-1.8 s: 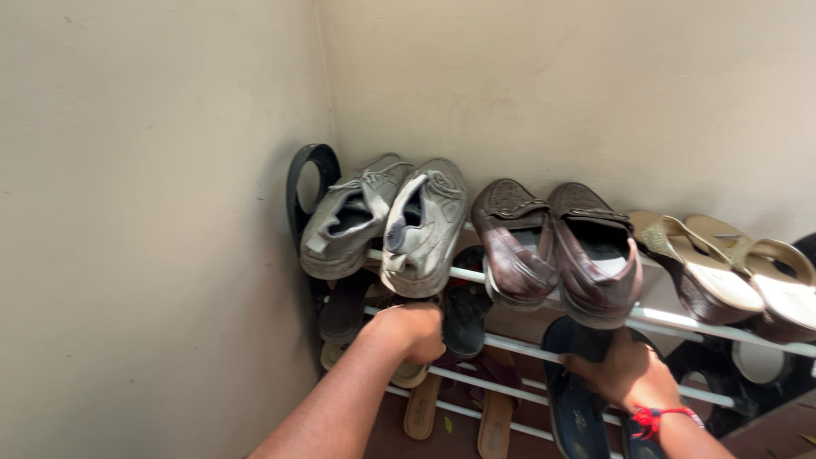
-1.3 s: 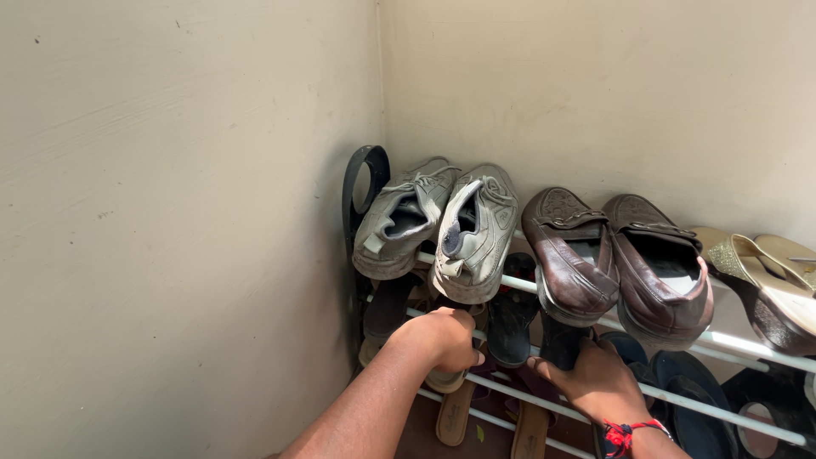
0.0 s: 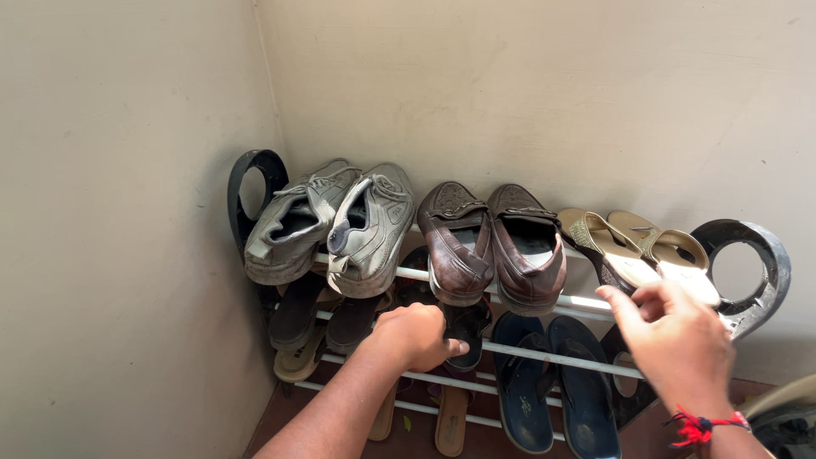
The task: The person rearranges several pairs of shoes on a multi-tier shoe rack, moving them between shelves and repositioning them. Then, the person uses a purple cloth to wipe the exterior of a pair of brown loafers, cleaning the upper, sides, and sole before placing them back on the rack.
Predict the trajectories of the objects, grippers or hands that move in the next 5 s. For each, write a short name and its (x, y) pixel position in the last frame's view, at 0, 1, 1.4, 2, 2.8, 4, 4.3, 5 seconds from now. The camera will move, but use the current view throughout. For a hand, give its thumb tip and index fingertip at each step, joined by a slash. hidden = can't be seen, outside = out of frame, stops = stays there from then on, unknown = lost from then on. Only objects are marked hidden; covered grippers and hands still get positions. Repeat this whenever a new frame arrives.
beige heeled sandal: (606, 250) (601, 246) (602, 255) (612, 306) (563, 380) (524, 328) (534, 332) (539, 336)
left hand: (464, 352)/(431, 343) (442, 345)/(422, 323) (454, 352)/(426, 307) (545, 384)/(507, 350) (554, 439)/(532, 451) (528, 353)/(512, 343) (531, 350)/(517, 349) (465, 310)/(464, 307)
right hand: (608, 300)/(638, 308) (589, 268)/(639, 257) (605, 286)/(630, 288) (567, 379)/(665, 324) (528, 437)/(582, 380) (555, 342)/(554, 335) (654, 279)/(665, 278) (655, 293)/(732, 276)

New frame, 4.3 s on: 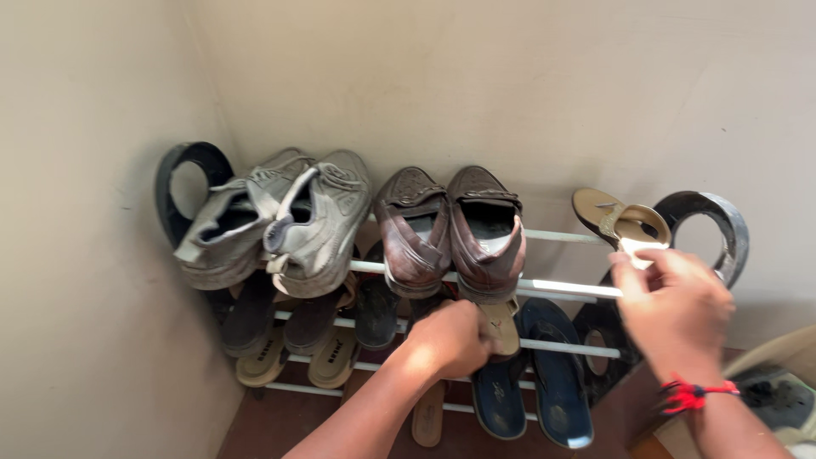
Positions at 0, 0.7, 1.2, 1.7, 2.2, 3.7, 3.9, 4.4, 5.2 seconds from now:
brown leather loafer: (485, 233) (485, 233) (485, 233) (485, 233) (485, 233) (485, 233) (485, 233) (485, 234) (532, 226)
beige heeled sandal: (498, 323) (506, 345) stops
beige heeled sandal: (622, 227) (627, 240) (637, 282) (631, 359) (590, 348) (557, 323) (550, 329) stops
left hand: (495, 343)/(482, 342) (416, 309)/(415, 305) (452, 285)/(451, 284) (459, 276)/(454, 276) (459, 278)/(457, 277) (411, 288)/(419, 269) (417, 288)/(420, 262) (413, 287)/(418, 234) (415, 289)/(426, 235)
right hand: (618, 260)/(630, 258) (621, 274)/(697, 252) (616, 359)/(690, 321) (687, 451)/(681, 390) (613, 393)/(617, 402) (552, 354)/(567, 322) (547, 303)/(553, 299) (455, 294)/(497, 236) (520, 296)/(557, 263)

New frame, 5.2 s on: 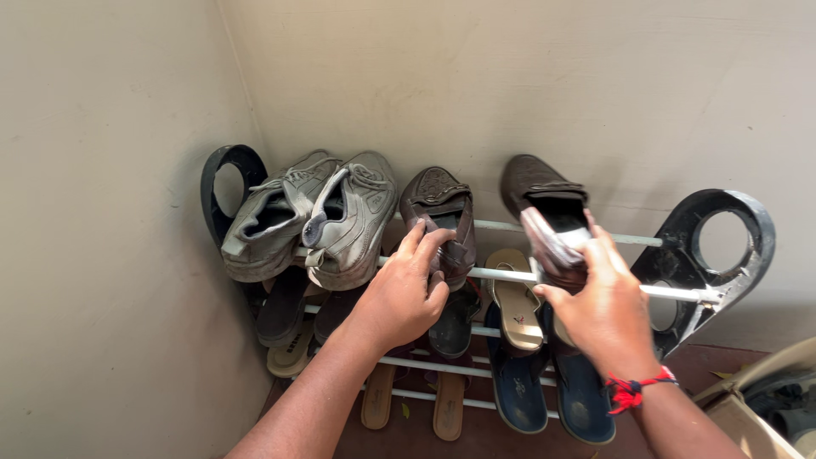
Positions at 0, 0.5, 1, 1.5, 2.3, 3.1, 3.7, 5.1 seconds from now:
grey sneaker: (351, 221) (351, 221) (351, 221) (351, 221) (351, 221) (351, 221) (345, 221) (479, 233)
brown leather loafer: (440, 221) (440, 221) (440, 221) (440, 221) (471, 205) (569, 242) stops
brown leather loafer: (548, 221) (651, 243) stops
left hand: (437, 281)/(447, 230) (438, 277)/(448, 228) (437, 277)/(446, 226) (432, 277)/(424, 212) (427, 289)/(432, 253) (410, 260)/(414, 233) (358, 263)/(294, 207) (505, 279)/(431, 238)
right hand: (537, 289)/(574, 256) (640, 306)/(700, 271) (610, 287)/(689, 225) (442, 288)/(454, 228) (468, 286)/(491, 253) (558, 302)/(614, 236) (467, 272)/(481, 243) (547, 283)/(559, 244)

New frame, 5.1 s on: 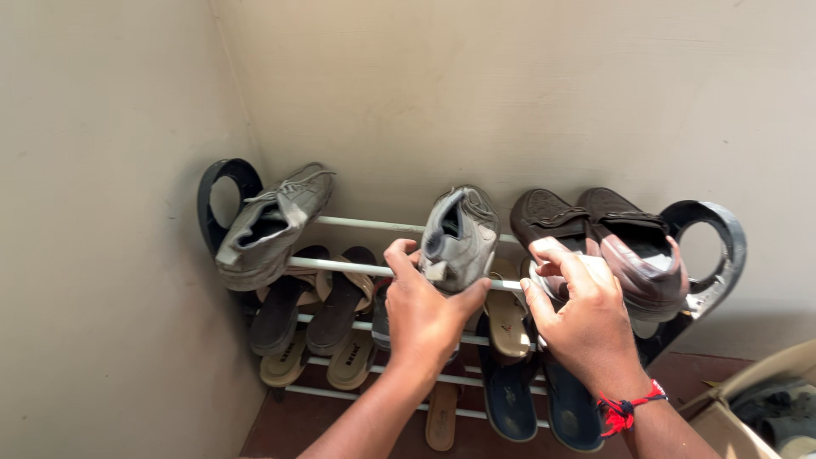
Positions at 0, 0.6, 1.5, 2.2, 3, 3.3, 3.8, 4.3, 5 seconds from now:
grey sneaker: (273, 226) (273, 226) (265, 212) (277, 218) (355, 213) (392, 233) (394, 236) (392, 245) (392, 245)
brown leather loafer: (555, 240) (555, 240) (555, 240) (555, 240) (555, 240) (555, 240) (555, 240) (544, 243) (501, 171)
left hand: (486, 283)/(413, 244) (501, 312)/(430, 243) (271, 251)/(197, 204) (307, 268)/(222, 226) (370, 259)/(305, 231) (409, 283)/(352, 248) (419, 292)/(360, 234) (419, 263)/(372, 209) (448, 284)/(446, 231)
right hand: (526, 286)/(536, 248) (523, 292)/(530, 266) (365, 312)/(359, 289) (355, 321)/(347, 301) (469, 285)/(474, 264) (514, 274)/(522, 246) (532, 297)/(570, 254) (533, 293)/(576, 261) (482, 265)/(540, 240)

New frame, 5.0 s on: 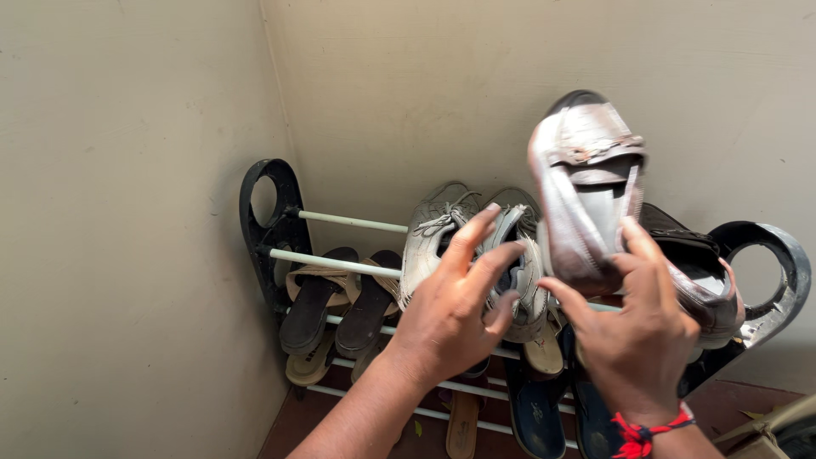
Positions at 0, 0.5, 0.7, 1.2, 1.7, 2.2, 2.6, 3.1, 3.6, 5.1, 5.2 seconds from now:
brown leather loafer: (589, 191) (486, 207) (476, 205) (411, 156) (306, 207) (308, 219) (308, 224) (301, 224) stops
brown leather loafer: (689, 272) (689, 272) (689, 272) (689, 272) (689, 272) (689, 272) (689, 272) (672, 269) (677, 272) (458, 195) (452, 200)
left hand: (511, 299)/(517, 246) (492, 318)/(527, 241) (503, 317)/(504, 245) (451, 266)/(426, 220) (321, 289)/(316, 232) (312, 289)/(308, 236) (293, 286)/(296, 228) (339, 288)/(306, 212) (359, 237)/(357, 227) (481, 339)/(514, 250) (487, 343)/(517, 253)
right hand: (546, 283)/(612, 262) (483, 318)/(536, 271) (482, 314)/(517, 264) (517, 308)/(556, 253) (652, 285)/(702, 248) (652, 306)/(724, 274) (648, 324)/(712, 269) (666, 329)/(716, 289) (670, 333)/(714, 301) (499, 314)/(538, 278) (496, 316)/(532, 272)

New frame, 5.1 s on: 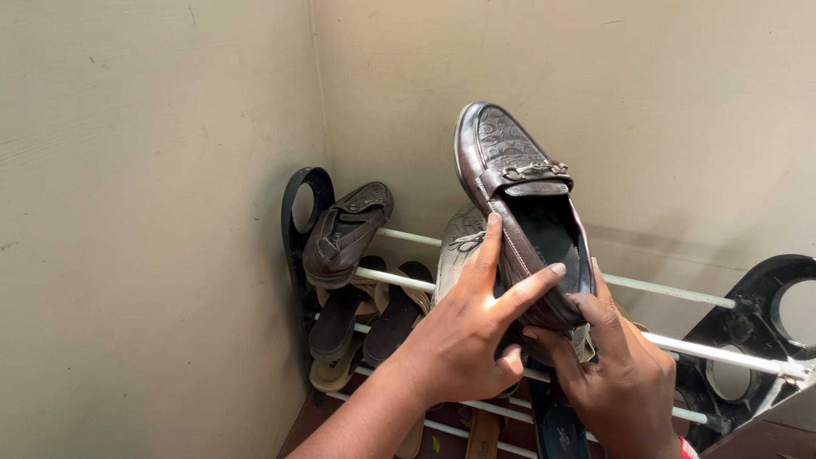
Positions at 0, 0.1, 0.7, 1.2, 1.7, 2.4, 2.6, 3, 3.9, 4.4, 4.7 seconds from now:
grey sneaker: (459, 252) (459, 252) (459, 252) (459, 252) (459, 252) (459, 252) (459, 252) (494, 254) (503, 249) (507, 252) (507, 254)
grey sneaker: (562, 280) (562, 280) (562, 280) (562, 280) (562, 280) (561, 276) (575, 273) (589, 273) (645, 300) (641, 293) (676, 298)
brown leather loafer: (527, 214) (520, 219) (495, 193) (406, 218) (423, 229) stops
left hand: (516, 354)/(558, 268) (522, 358)/(561, 271) (506, 305)/(502, 260) (407, 294)/(397, 236) (415, 302)/(413, 244) (451, 314)/(445, 233) (473, 296)/(465, 250) (493, 322)/(489, 275) (514, 301)/(475, 245) (523, 325)/(472, 251) (517, 323)/(472, 248)
right hand: (536, 330)/(578, 297) (532, 332)/(572, 291) (545, 337)/(554, 284) (561, 330)/(579, 285) (553, 332)/(573, 282) (539, 330)/(577, 267) (586, 329)/(617, 282) (619, 334)/(625, 291) (707, 355)/(776, 312) (669, 354)/(737, 328) (687, 352)/(773, 344)

